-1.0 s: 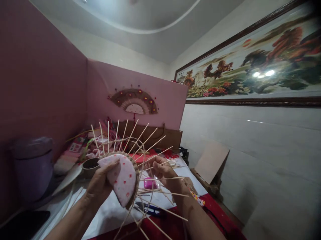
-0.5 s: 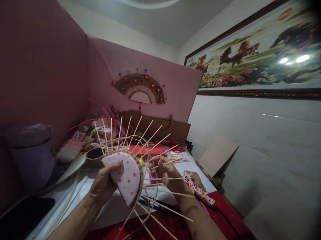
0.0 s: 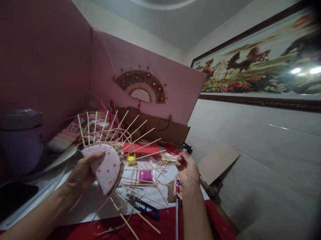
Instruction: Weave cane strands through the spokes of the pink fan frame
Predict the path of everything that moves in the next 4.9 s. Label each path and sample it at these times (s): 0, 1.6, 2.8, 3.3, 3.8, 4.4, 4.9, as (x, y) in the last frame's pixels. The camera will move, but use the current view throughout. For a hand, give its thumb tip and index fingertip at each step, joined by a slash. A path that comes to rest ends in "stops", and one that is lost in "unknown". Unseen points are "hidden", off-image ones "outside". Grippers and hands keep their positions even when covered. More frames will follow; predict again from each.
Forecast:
tan weaving strand: hidden (131, 153) (138, 143) (137, 145) (136, 145) (137, 145) (143, 162)
left hand: (107, 153)/(105, 148) (103, 153)/(101, 147) (106, 157)/(104, 152) (106, 157)/(103, 152) (106, 160)/(102, 153) (106, 154)/(105, 153) (107, 154)/(105, 151)

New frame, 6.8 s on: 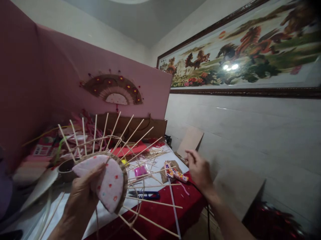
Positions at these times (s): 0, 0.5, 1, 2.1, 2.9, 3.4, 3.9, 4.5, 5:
pink fan frame with wooden spokes: (106, 177) (108, 178) (109, 180) (120, 184) stops
floral hot glue gun: (173, 173) (171, 171) hidden (166, 161) stops
tan weaving strand: (137, 165) (140, 165) (140, 166) (146, 165) stops
left hand: (105, 167)/(102, 159) (106, 167)/(104, 160) (108, 167)/(104, 161) (123, 173)/(117, 168) stops
right hand: (188, 159)/(184, 155) (176, 177)/(172, 170) unknown

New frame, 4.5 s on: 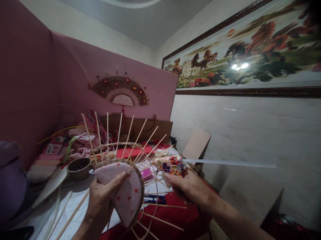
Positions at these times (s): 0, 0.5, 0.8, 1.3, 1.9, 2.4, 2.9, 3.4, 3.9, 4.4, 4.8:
pink fan frame with wooden spokes: (125, 187) (126, 187) (126, 187) (125, 186) (126, 187) (126, 187) (126, 186) (115, 182) (117, 184) (124, 187) (124, 187)
floral hot glue gun: (172, 166) (172, 165) (172, 165) (173, 167) (172, 166) (173, 166) (183, 159) (187, 163) (186, 179) stops
left hand: (128, 172)/(121, 168) (129, 174)/(122, 169) (128, 174)/(122, 169) (128, 173)/(121, 168) (128, 174)/(122, 169) (128, 174)/(122, 169) (128, 173)/(122, 168) (114, 169)/(111, 162) (119, 170)/(114, 164) (126, 173)/(118, 168) (126, 174)/(119, 168)
right hand: (164, 172)/(172, 188) (165, 172)/(170, 188) (165, 171)/(173, 188) (165, 173)/(176, 189) (164, 172)/(176, 189) (164, 172)/(175, 187) (177, 167)/(176, 182) (184, 164)/(183, 163) (189, 155)/(188, 155) (153, 166)/(154, 167) (155, 164)/(154, 168)

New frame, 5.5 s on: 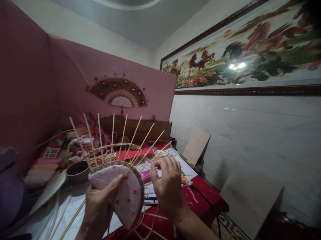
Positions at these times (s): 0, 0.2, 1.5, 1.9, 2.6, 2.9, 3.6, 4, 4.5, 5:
tan weaving strand: (152, 164) (152, 164) (152, 165) (152, 164) (153, 164) (153, 165) (152, 165) (152, 165) (152, 171) (153, 173)
right hand: (156, 165)/(154, 169) (156, 164)/(155, 169) (155, 166)/(154, 168) (155, 165)/(154, 168) (156, 165)/(155, 169) (155, 166)/(155, 169) (153, 167)/(154, 168) (158, 166)/(158, 163) (172, 169)/(172, 172) (168, 175)/(161, 176)

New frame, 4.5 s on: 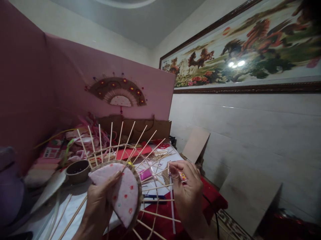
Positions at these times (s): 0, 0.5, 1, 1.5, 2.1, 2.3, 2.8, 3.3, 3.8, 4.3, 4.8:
pink fan frame with wooden spokes: (122, 187) (121, 187) (122, 187) (122, 187) (122, 187) (122, 186) (127, 183) (126, 182) stops
tan weaving strand: (151, 169) (152, 171) (152, 169) (154, 176) (154, 174) (155, 174) (156, 169) (158, 169) (157, 169) (158, 169) (155, 170)
left hand: (122, 174)/(118, 169) (120, 174)/(117, 168) (120, 173)/(118, 168) (119, 173)/(117, 167) (120, 173)/(117, 168) (119, 172)/(117, 167) (122, 173)/(119, 168) (128, 176)/(123, 170) (126, 176)/(121, 169) stops
right hand: (171, 167)/(171, 170) (167, 174)/(160, 174) (163, 181)/(152, 171) (164, 177)/(160, 178) (159, 175)/(157, 177) (159, 175)/(157, 176) (161, 171)/(158, 171) (162, 171)/(160, 171) (162, 172)/(160, 172) (163, 172)/(160, 173) (180, 160)/(182, 163)

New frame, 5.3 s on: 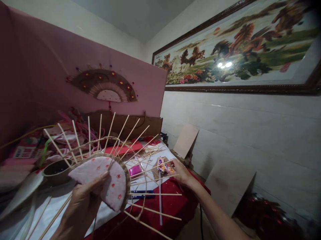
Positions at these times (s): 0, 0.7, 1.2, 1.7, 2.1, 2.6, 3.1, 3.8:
floral hot glue gun: (165, 167) (167, 164) (192, 152) (165, 170) (162, 170) stops
left hand: (107, 173)/(102, 164) (108, 173)/(103, 165) (110, 174)/(104, 167) (112, 174)/(105, 167) stops
right hand: (167, 172)/(168, 166) (170, 169)/(170, 165) (184, 155)/(185, 157) (161, 180)/(169, 194) (158, 181)/(169, 200) (159, 180)/(169, 199) (158, 179)/(165, 194) (157, 178)/(165, 195)

